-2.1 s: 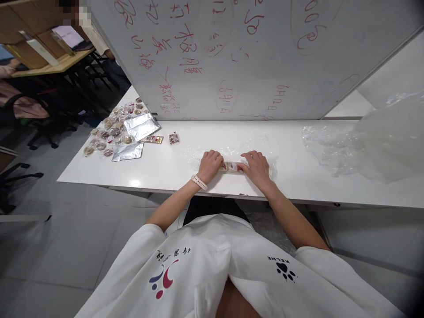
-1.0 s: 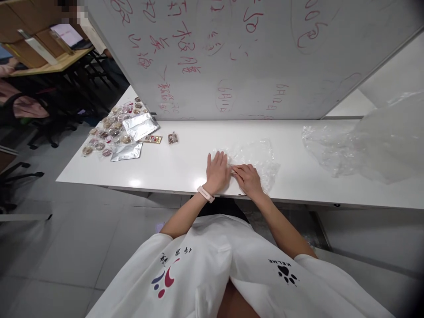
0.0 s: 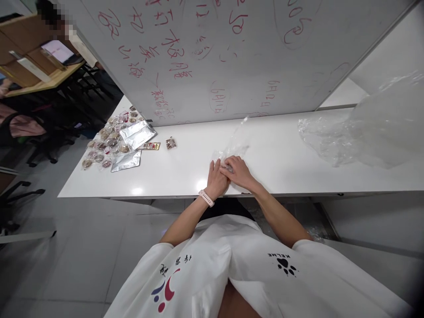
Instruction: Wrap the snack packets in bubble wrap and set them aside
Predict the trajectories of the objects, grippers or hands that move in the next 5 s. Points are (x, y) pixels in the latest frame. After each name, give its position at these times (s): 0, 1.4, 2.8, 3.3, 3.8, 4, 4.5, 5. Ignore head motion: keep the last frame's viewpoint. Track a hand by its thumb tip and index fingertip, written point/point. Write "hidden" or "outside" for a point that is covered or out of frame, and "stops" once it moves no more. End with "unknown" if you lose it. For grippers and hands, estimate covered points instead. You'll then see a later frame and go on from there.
gold and red snack packet: (228, 169) (236, 161) hidden hidden hidden hidden hidden hidden
clear bubble wrap sheet: (233, 161) (236, 162) hidden (330, 107) stops
clear bubble wrap sheet with a tail: hidden hidden (326, 122) (311, 155) (260, 166) (259, 169) (215, 178) (215, 171)
left hand: (231, 175)/(231, 163) (236, 165)/(237, 160) (231, 145)/(232, 142) (234, 145)/(234, 143) (236, 177)/(231, 162) (239, 164)/(233, 160) (164, 182)/(164, 182) (199, 163)/(197, 155)
right hand: (222, 167)/(225, 168) (239, 158)/(239, 166) unknown

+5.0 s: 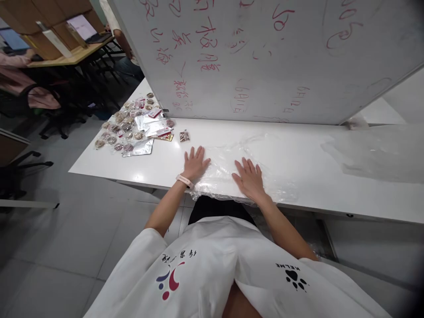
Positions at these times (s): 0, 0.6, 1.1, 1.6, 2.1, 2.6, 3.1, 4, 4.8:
clear bubble wrap sheet with a tail: (224, 170) (238, 167) (238, 167) (238, 167) (238, 167) (238, 167) (235, 169) (237, 170) (234, 162)
small square brown snack packet: (184, 136) (186, 136) (186, 137) (187, 138) (187, 139) (238, 170) (232, 175) (229, 174) (231, 162)
round pink snack packet: hidden hidden hidden (109, 143) (192, 138) (249, 170) (245, 173) (243, 175) (242, 166)
left hand: (211, 161)/(209, 152) (188, 138)/(186, 132) (135, 130)/(126, 119) (127, 147)/(118, 142) (190, 133)/(189, 132) (240, 193)/(244, 170) (204, 169)/(202, 171) (226, 168)/(223, 168) (224, 173)/(224, 175)
right hand: (234, 174)/(234, 163) (255, 180)/(260, 169) (255, 180)/(261, 170) (254, 180)/(261, 170) (255, 179)/(261, 169) (265, 188)/(269, 176) (284, 180)/(279, 181) (252, 172)/(252, 176) (243, 168)/(239, 165)

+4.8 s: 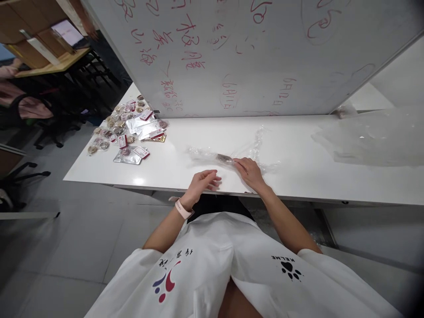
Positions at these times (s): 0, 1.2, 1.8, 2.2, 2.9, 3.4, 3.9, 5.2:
clear bubble wrap sheet with a tail: (229, 159) (233, 157) (231, 170) (235, 168) (238, 167) (236, 167) (238, 159) hidden
left hand: (216, 170)/(216, 172) (237, 177)/(237, 163) (224, 172)/(223, 170) (229, 162)/(224, 163) (236, 160)/(229, 155) (236, 158)/(238, 152) (228, 145)/(238, 160) (222, 170)/(225, 167)
right hand: (235, 163)/(231, 161) (226, 173)/(220, 167) (235, 177)/(233, 170) (235, 176)/(236, 166) (247, 160)/(249, 163) (231, 175)/(231, 157) (243, 167)/(242, 156) unknown

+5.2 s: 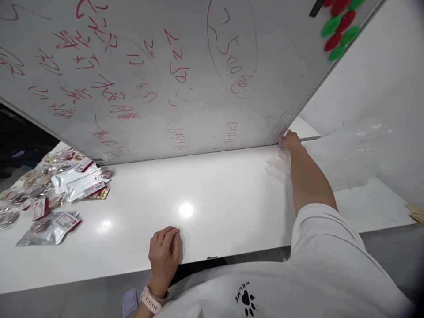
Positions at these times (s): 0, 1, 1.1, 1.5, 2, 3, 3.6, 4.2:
rectangular clear wrap sheet: hidden hidden hidden hidden (166, 210) (179, 210) (183, 206) (183, 206)
bunch of clear wrap sheets: (338, 161) (234, 210) (216, 215) (206, 212) (220, 200) (290, 199) stops
left hand: (176, 234)/(179, 230) (190, 239)/(186, 223) (201, 242)/(188, 217) (176, 227)/(172, 212) (137, 229)/(123, 218) (129, 233)/(127, 219) (101, 196)/(96, 189) (88, 170)/(79, 169)

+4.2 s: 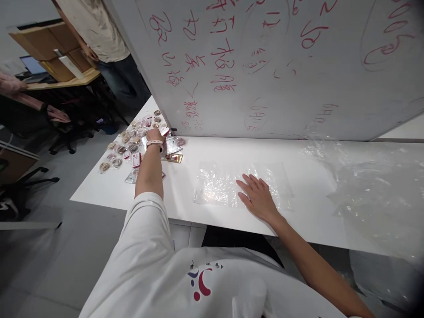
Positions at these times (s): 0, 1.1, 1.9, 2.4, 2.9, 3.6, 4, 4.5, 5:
rectangular clear wrap sheet: (240, 185) (240, 185) (254, 190) (255, 191) (245, 190) (237, 187) stops
snack packet with red and white label: (161, 132) (259, 199) (262, 201) (263, 203) (265, 206) (256, 201) (258, 206) (256, 201) (255, 200)
left hand: (165, 136)/(158, 134) (260, 206)/(254, 196) (264, 208)/(262, 196) (263, 206)/(262, 196) unknown
right hand: (241, 194)/(238, 182) (302, 205)/(308, 196) (296, 206)/(298, 211) (299, 204)/(303, 211) (275, 205)/(268, 202) (253, 204)/(249, 198) (263, 205)/(257, 199) (255, 204)/(250, 195) (254, 204)/(249, 195)

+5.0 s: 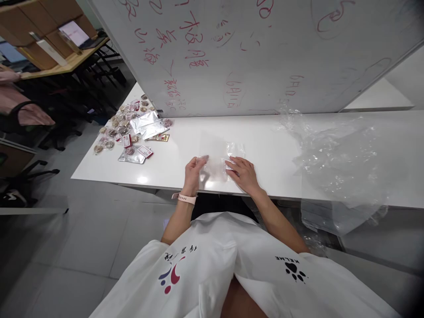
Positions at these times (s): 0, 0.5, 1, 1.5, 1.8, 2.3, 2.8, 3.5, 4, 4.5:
rectangular clear wrap sheet: (221, 160) (237, 161) (241, 161) (239, 164) (239, 178) (238, 169) (240, 169) (244, 173) (411, 91) (357, 110)
snack packet with red and white label: (229, 165) (230, 167) (232, 169) (234, 172) (234, 194) (236, 174) (237, 174) (240, 176) (410, 92) (355, 112)
left hand: (207, 160)/(204, 166) (246, 177)/(249, 174) (244, 182)/(250, 174) (223, 176)/(240, 164) (224, 196)/(238, 184) (234, 164)/(227, 167) (233, 163)/(236, 163) (238, 164)/(243, 163) (216, 170)/(211, 158) (217, 170)/(215, 159)
right hand: (228, 170)/(225, 163) (232, 173)/(234, 157) (255, 165)/(245, 159) (239, 194)/(237, 161) (246, 199)/(237, 180) (244, 168)/(247, 175) (242, 167)/(245, 154) (250, 164)/(254, 168) outside (377, 85)/(393, 84)

